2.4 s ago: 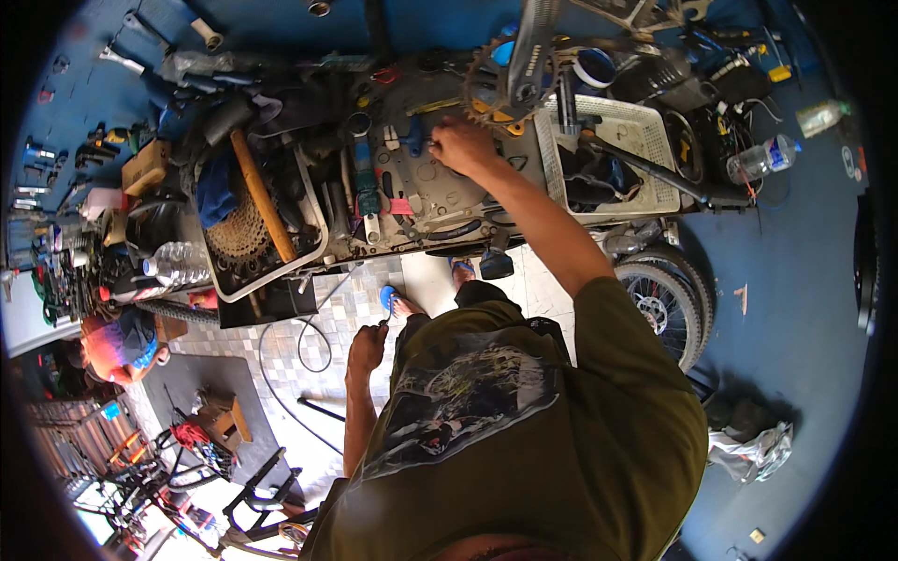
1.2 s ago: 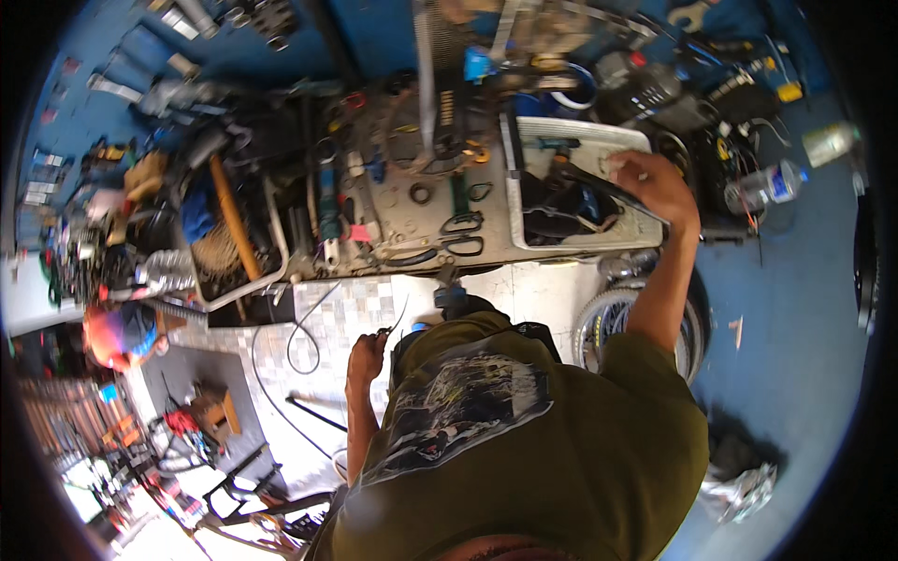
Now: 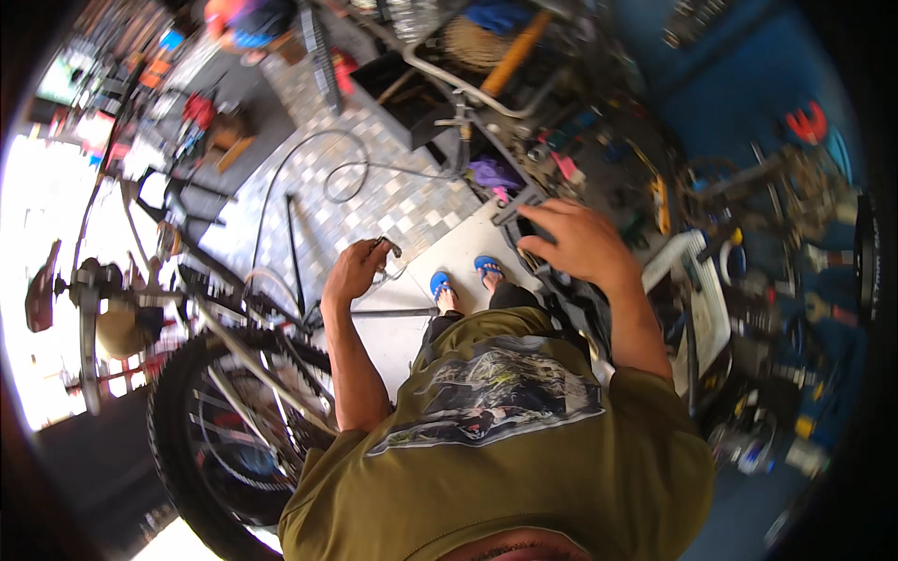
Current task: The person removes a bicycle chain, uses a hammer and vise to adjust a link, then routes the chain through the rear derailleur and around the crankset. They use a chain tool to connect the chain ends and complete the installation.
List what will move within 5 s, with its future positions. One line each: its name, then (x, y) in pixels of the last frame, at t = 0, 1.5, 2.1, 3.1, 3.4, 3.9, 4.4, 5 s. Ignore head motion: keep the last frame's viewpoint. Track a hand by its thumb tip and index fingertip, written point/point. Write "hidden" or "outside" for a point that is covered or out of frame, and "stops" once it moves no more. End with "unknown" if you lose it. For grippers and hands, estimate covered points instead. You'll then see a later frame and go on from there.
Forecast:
metal bicycle chain: (391, 258) (375, 435) (380, 426) (407, 544) (421, 520) (426, 496) (423, 472) (333, 397)
left hand: (386, 243)/(379, 263) (364, 473)/(354, 464) (382, 440)/(386, 442) unknown
right hand: (527, 244)/(530, 211) (345, 405)/(336, 384) (387, 424)/(378, 406) (322, 320)/(336, 312) (309, 327)/(325, 308) (301, 313)/(317, 292) (290, 303)/(309, 280) (232, 279)/(225, 276)

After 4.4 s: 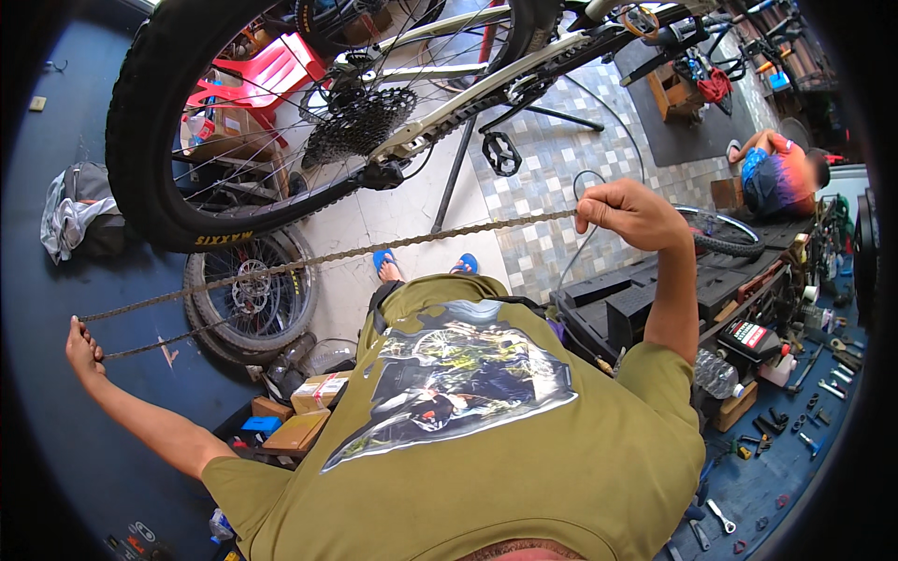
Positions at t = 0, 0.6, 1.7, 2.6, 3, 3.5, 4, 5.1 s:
metal bicycle chain: (309, 262) (445, 197) (477, 206) (313, 257) (254, 289) (234, 308) (222, 327) (333, 251)
left hand: (71, 313)/(82, 326) (201, 332)/(200, 338) (249, 275)/(251, 279) (211, 273)/(210, 265) (125, 320)/(120, 288) (106, 368)/(90, 319) (86, 389)/(71, 354) (236, 292)/(231, 279)
right hand: (579, 208)/(585, 230) (636, 159)/(642, 149) (691, 163)/(699, 159) (495, 202)/(492, 197) (405, 233)/(386, 206) (365, 276)/(347, 269) (343, 260)/(350, 269) (484, 212)/(484, 211)

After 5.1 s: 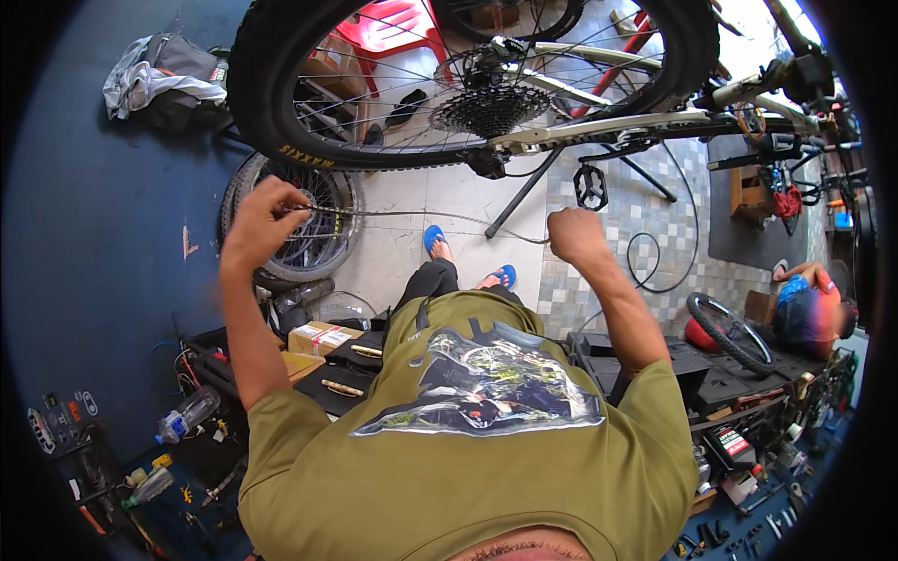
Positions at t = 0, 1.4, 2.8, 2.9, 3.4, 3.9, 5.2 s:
metal bicycle chain: (414, 213) (475, 154) (486, 162) (488, 160) (498, 159) (492, 160) (489, 161)
left hand: (303, 214)/(302, 199) (463, 159)/(474, 148) (466, 163)/(484, 153) (471, 161)/(488, 150) (479, 157)/(498, 150) (477, 159)/(492, 150) (471, 158)/(474, 151)
right hand: (560, 235)/(559, 234) (526, 234)/(532, 229) (508, 177)/(510, 147) (508, 173)/(506, 145) (502, 170)/(506, 152) (493, 169)/(497, 157) (496, 169)/(497, 152)

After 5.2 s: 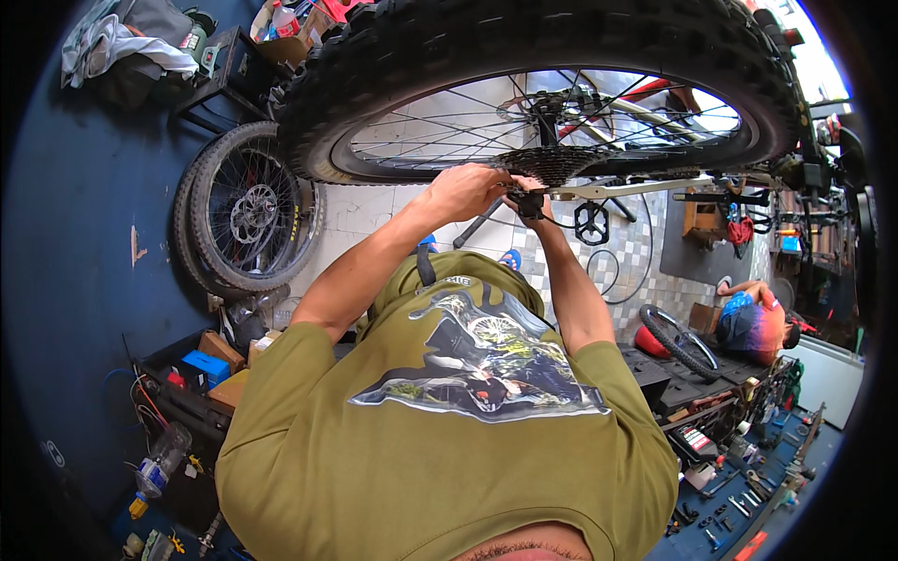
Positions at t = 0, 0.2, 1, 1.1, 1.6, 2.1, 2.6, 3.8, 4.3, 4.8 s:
metal bicycle chain: (507, 189) (510, 181) (516, 183) (518, 184) (509, 184) (499, 191) (500, 195) (436, 204) (424, 196) (544, 175)
left hand: (503, 191)/(503, 182) (504, 187)/(507, 178) (508, 187)/(511, 175) (511, 188)/(515, 176) (504, 188)/(509, 178) (497, 192)/(505, 184) (492, 199)/(501, 182) (394, 215)/(383, 199) (421, 205)/(426, 179) (482, 213)/(475, 206)
right hand: (502, 194)/(505, 176) (498, 195)/(499, 175) (504, 197)/(505, 177) (507, 198)/(507, 173) (503, 197)/(502, 177) (497, 201)/(501, 183) (490, 197)/(487, 193) (493, 242)/(494, 241) (417, 223)/(424, 198) (627, 160)/(624, 145)

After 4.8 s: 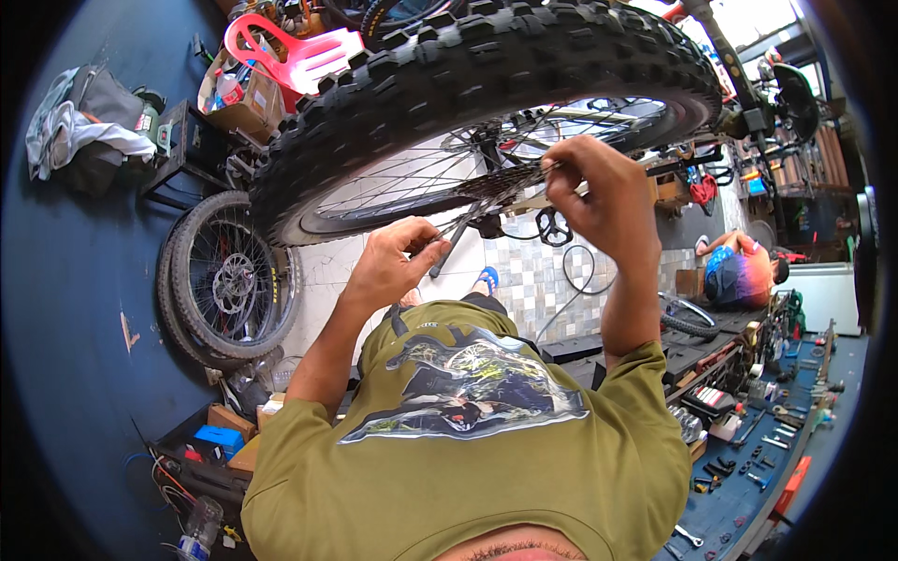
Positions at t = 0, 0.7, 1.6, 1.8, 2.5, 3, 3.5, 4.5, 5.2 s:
metal bicycle chain: (491, 201) (486, 211) (495, 207) (496, 205) (500, 200) (628, 118) (568, 179) (586, 188) (590, 186)
left hand: (445, 246)/(438, 241) (399, 243)/(393, 241) (407, 246)/(402, 243) (407, 246)/(402, 244) (316, 308)/(323, 289) (705, 131)/(675, 84) (573, 167)/(565, 164) (559, 193)/(558, 178) (555, 185)/(551, 173)
right hand: (561, 170)/(556, 157) (566, 185)/(554, 176) (588, 169)/(584, 160) (596, 159)/(595, 152) (590, 172)/(588, 165) (588, 179)/(584, 167) (549, 209)/(542, 176) (584, 185)/(571, 191) (599, 168)/(594, 171)

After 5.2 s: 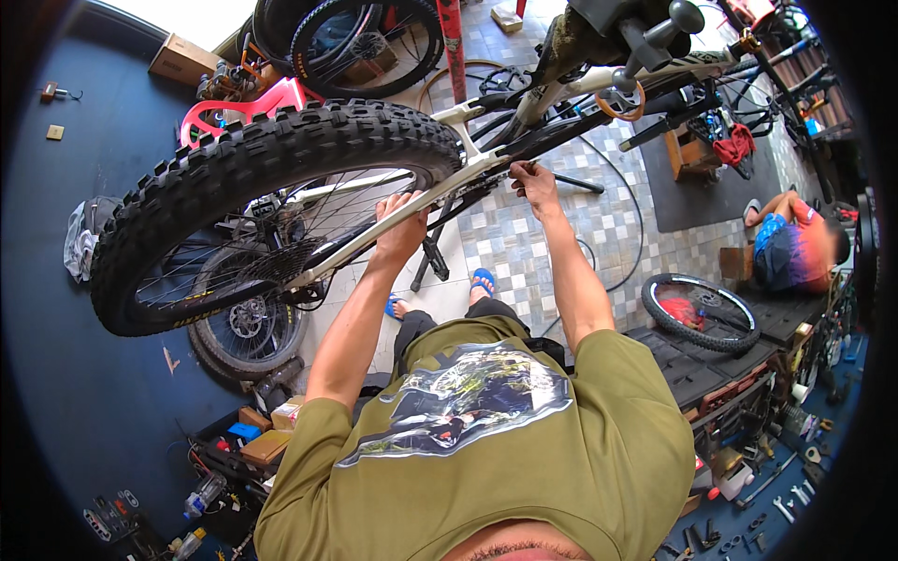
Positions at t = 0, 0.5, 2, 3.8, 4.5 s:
metal bicycle chain: (456, 206) (454, 207) (351, 248) (351, 248) hidden
black pedal and crank arm: (435, 258) (435, 258) (531, 218) hidden hidden
left hand: (428, 210)/(420, 198) (427, 212)/(420, 201) (417, 214)/(412, 195) (402, 347)/(413, 346) (378, 500)/(389, 507)
right hand: (511, 164)/(510, 167) (506, 167)/(507, 168) (531, 223)/(532, 208) (395, 404)/(425, 408) (325, 502)/(337, 507)

